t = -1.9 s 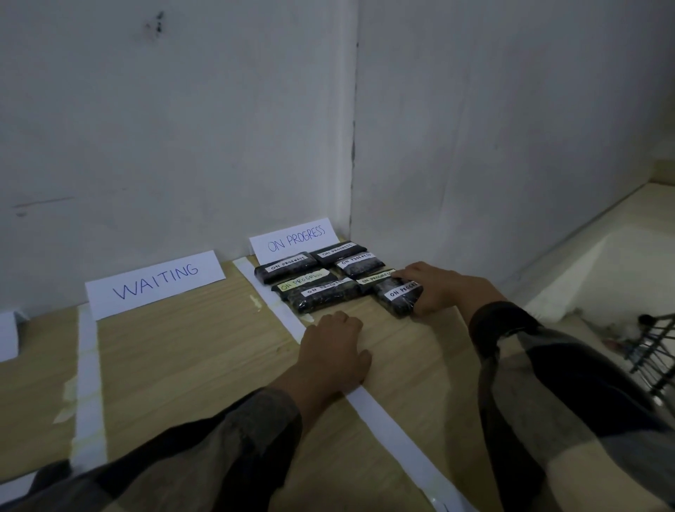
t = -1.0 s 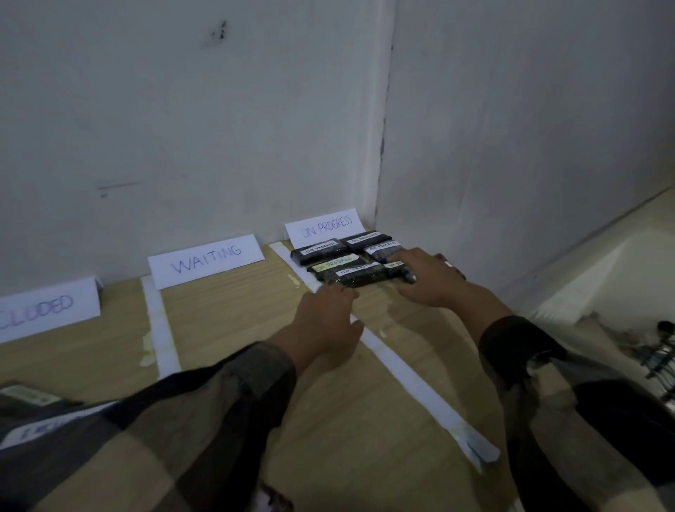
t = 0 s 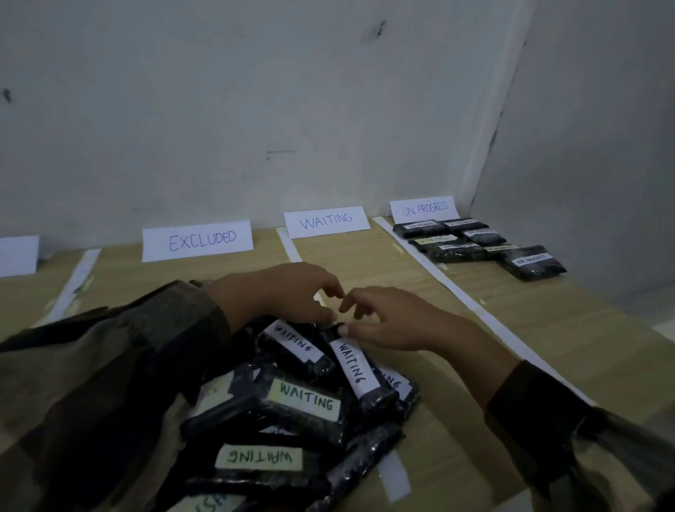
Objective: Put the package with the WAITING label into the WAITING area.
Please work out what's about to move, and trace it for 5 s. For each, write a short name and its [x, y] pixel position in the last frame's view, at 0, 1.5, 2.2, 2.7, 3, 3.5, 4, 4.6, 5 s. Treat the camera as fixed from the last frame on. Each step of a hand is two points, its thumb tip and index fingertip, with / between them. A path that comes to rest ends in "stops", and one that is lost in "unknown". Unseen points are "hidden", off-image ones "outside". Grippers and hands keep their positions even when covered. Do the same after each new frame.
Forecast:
slim black package with white WAITING label: [358, 369] [357, 233] [363, 231] stops
glossy black package with white WAITING label: [392, 387] [392, 387] [392, 387] [392, 387] [392, 387] [392, 387] [375, 338] [334, 274] [325, 245]
left hand: [339, 312]/[346, 289] [319, 251]/[315, 229] [330, 252]/[326, 238] [332, 245]/[329, 232] [335, 249]/[334, 234] [361, 304]/[365, 285] [354, 334]/[368, 302] [313, 274]/[316, 256] [286, 258]/[280, 231]
right hand: [338, 329]/[337, 308] [367, 243]/[360, 220] [374, 234]/[364, 221] [375, 231]/[366, 214] [366, 243]/[358, 226] [364, 338]/[364, 320] [373, 356]/[360, 312] [341, 294]/[331, 250] [331, 258]/[325, 225]

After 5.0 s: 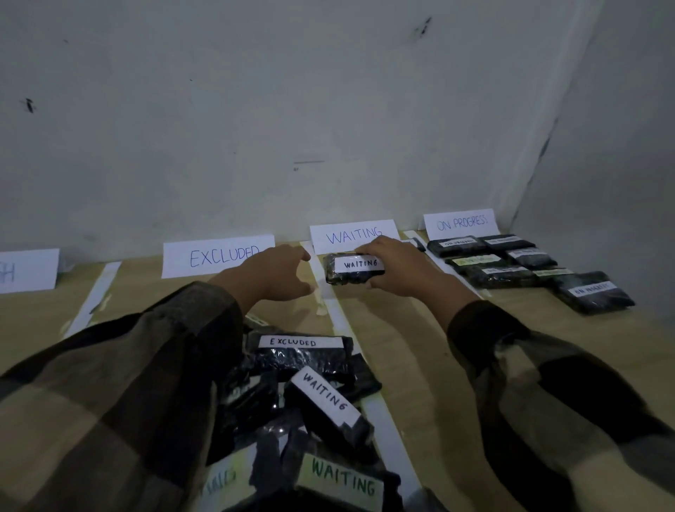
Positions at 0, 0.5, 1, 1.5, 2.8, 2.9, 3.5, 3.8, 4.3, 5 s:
glossy black package with white WAITING label: [355, 267] [340, 257] [341, 255] stops
short black package with white WAITING label: [327, 403] [327, 403] [327, 403] [327, 403] [323, 349] [325, 341] [392, 279] [404, 263] [407, 257] [414, 262]
left hand: [314, 284]/[308, 252] [311, 271]/[306, 253] [309, 276]/[308, 261] [301, 284]/[302, 266] [308, 373]/[314, 334] [309, 366]/[314, 326] [348, 294]/[348, 265] [365, 284]/[359, 263] [372, 285]/[366, 268] [356, 290]/[355, 270]
right hand: [363, 284]/[357, 245] [353, 264]/[343, 239] [356, 259]/[344, 236] [333, 278]/[322, 256] [330, 376]/[318, 327] [335, 364]/[322, 320] [400, 292]/[390, 266] [416, 270]/[404, 252] [421, 261]/[408, 245] [410, 266]/[399, 251]

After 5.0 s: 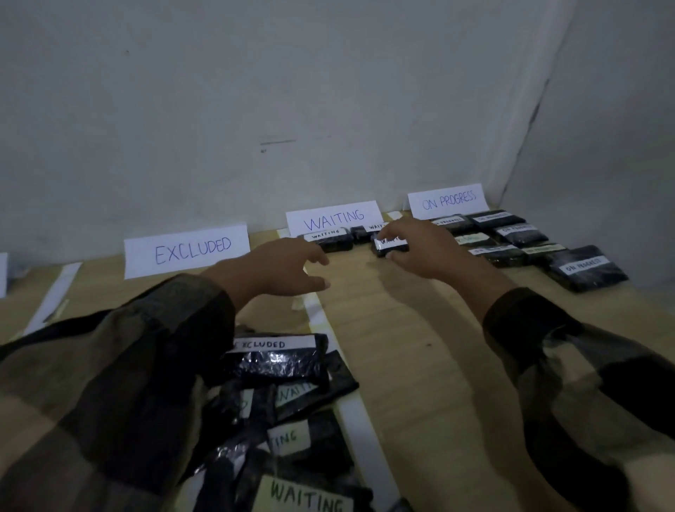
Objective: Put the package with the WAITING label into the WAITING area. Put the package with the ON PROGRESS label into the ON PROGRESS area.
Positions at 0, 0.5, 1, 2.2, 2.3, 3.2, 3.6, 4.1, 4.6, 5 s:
black package with yellow WAITING label: [306, 494] [306, 494] [306, 494] [339, 281] [342, 273] [342, 256] stops
thin black package with yellow ON PROGRESS label: [216, 321] [216, 321] [216, 321] [216, 321] [216, 321] [216, 321] [216, 321] [216, 321] [216, 321] [199, 320]
left hand: [330, 281]/[329, 259] [313, 322]/[320, 291] [297, 410]/[306, 394] [281, 291]/[282, 255] [283, 293]/[284, 258] [307, 280]/[306, 255] [302, 279]/[301, 255] [266, 267]/[268, 242] [188, 286]/[191, 257] [181, 303]/[189, 285]
right hand: [389, 251]/[378, 235] [332, 357]/[318, 335] [298, 462]/[306, 443] [343, 304]/[339, 254] [346, 292]/[344, 247] [347, 263]/[345, 240] [347, 262]/[346, 244] [309, 252]/[309, 233] [227, 298]/[240, 284] [208, 330]/[237, 323]

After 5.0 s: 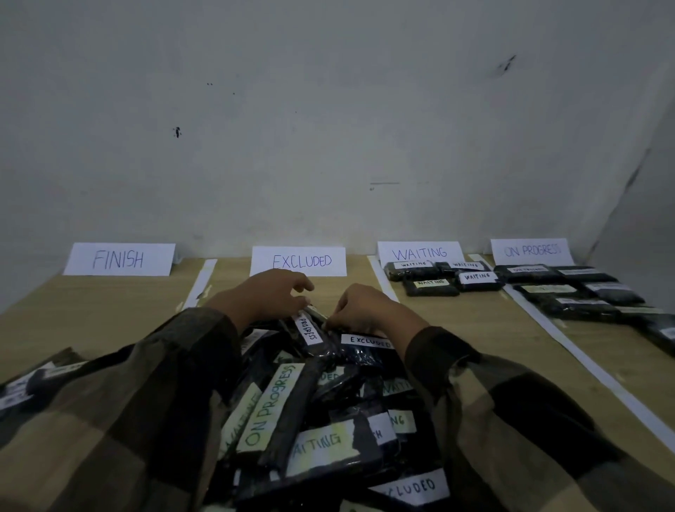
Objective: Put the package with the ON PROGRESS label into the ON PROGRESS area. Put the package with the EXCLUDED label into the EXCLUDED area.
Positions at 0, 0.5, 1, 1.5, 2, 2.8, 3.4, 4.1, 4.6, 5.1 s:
thin black package with yellow ON PROGRESS label: [317, 316] [311, 290] [316, 266] [357, 277] [477, 298] [590, 335] [587, 332] [578, 323] [584, 322] [592, 323]
left hand: [309, 299]/[313, 287] [302, 277]/[315, 269] [313, 274]/[316, 267] [340, 271]/[336, 261] [425, 292]/[423, 261] [554, 352]/[547, 323] [549, 350]/[540, 324] [544, 347]/[536, 323] [532, 340]/[529, 313] [457, 318]/[458, 290]
right hand: [323, 325]/[342, 325] [336, 278]/[325, 272] [330, 266]/[326, 256] [358, 297]/[361, 264] [485, 314]/[479, 276] [608, 346]/[587, 316] [613, 339]/[591, 319] [603, 331]/[584, 312] [607, 324]/[586, 306] [499, 306]/[491, 293]

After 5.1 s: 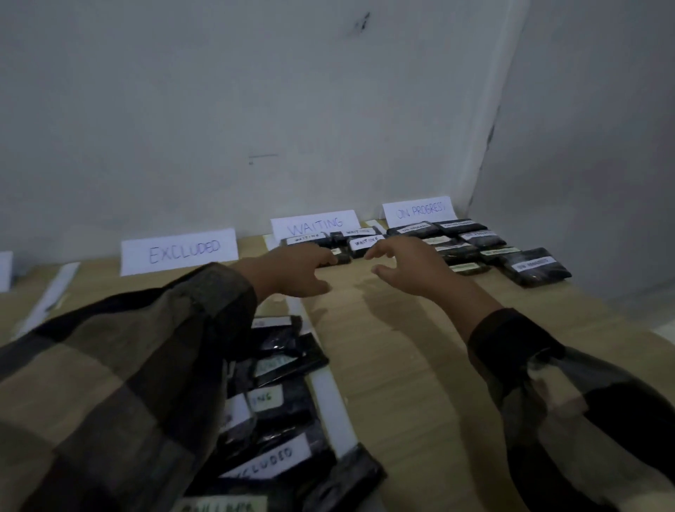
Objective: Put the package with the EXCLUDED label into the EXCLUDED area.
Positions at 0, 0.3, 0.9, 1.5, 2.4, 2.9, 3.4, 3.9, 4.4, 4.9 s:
large black package with white EXCLUDED label: [264, 334] [264, 334] [251, 328] [237, 306] [227, 258] [230, 261] stops
narrow black package with white ON PROGRESS label: [153, 333] [153, 333] [153, 333] [153, 333] [153, 333] [153, 333] [153, 333] [143, 331] [144, 311] [242, 271]
left hand: [332, 284]/[336, 257] [262, 301]/[270, 280] [208, 322]/[219, 300] [196, 304]/[205, 283] [170, 272]/[176, 246] [180, 278]/[186, 255] [150, 286]/[161, 265] [128, 328]/[141, 313] [112, 324]/[120, 281] [196, 294]/[198, 238]
right hand: [371, 266]/[365, 255] [292, 296]/[287, 285] [246, 357]/[247, 306] [237, 330]/[230, 277] [231, 266]/[239, 242] [237, 265]/[240, 241] [199, 276]/[203, 264] [115, 339]/[147, 317] [182, 320]/[149, 282] [255, 284]/[248, 247]

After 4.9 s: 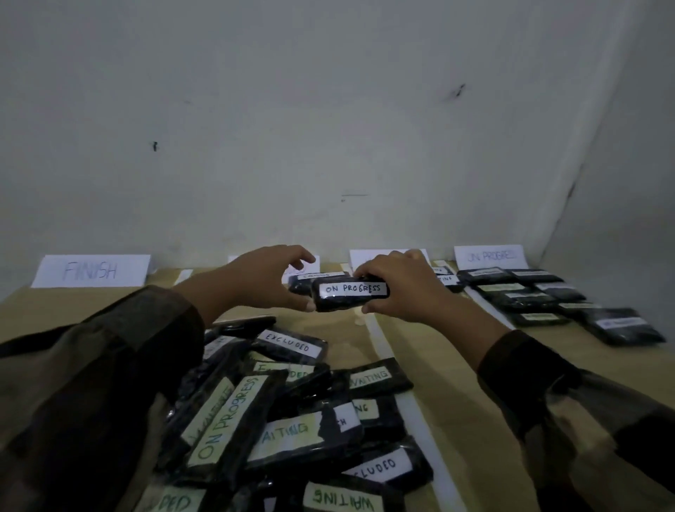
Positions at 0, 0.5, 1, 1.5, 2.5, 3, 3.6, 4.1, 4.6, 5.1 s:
narrow black package with white ON PROGRESS label: [350, 292] [479, 300] [553, 326] [556, 330] stops
slim black package with white EXCLUDED label: [380, 469] [380, 469] [380, 469] [380, 469] [380, 469] [378, 468] [407, 431] [426, 363] [358, 315] [277, 280]
left hand: [316, 307]/[316, 260] [430, 302]/[433, 267] [512, 342]/[513, 308] [521, 354]/[517, 324] [421, 337]/[423, 316] [377, 413]/[389, 396] [394, 421]/[397, 398] [409, 381]/[409, 366] [287, 322]/[286, 287] [217, 310]/[219, 281]
right hand: [357, 306]/[352, 272] [486, 312]/[477, 281] [568, 336]/[554, 309] [572, 336]/[557, 310] [432, 352]/[421, 335] [408, 496]/[387, 437] [436, 431]/[412, 389] [449, 377]/[438, 335] [375, 330]/[373, 297] [290, 291]/[293, 265]

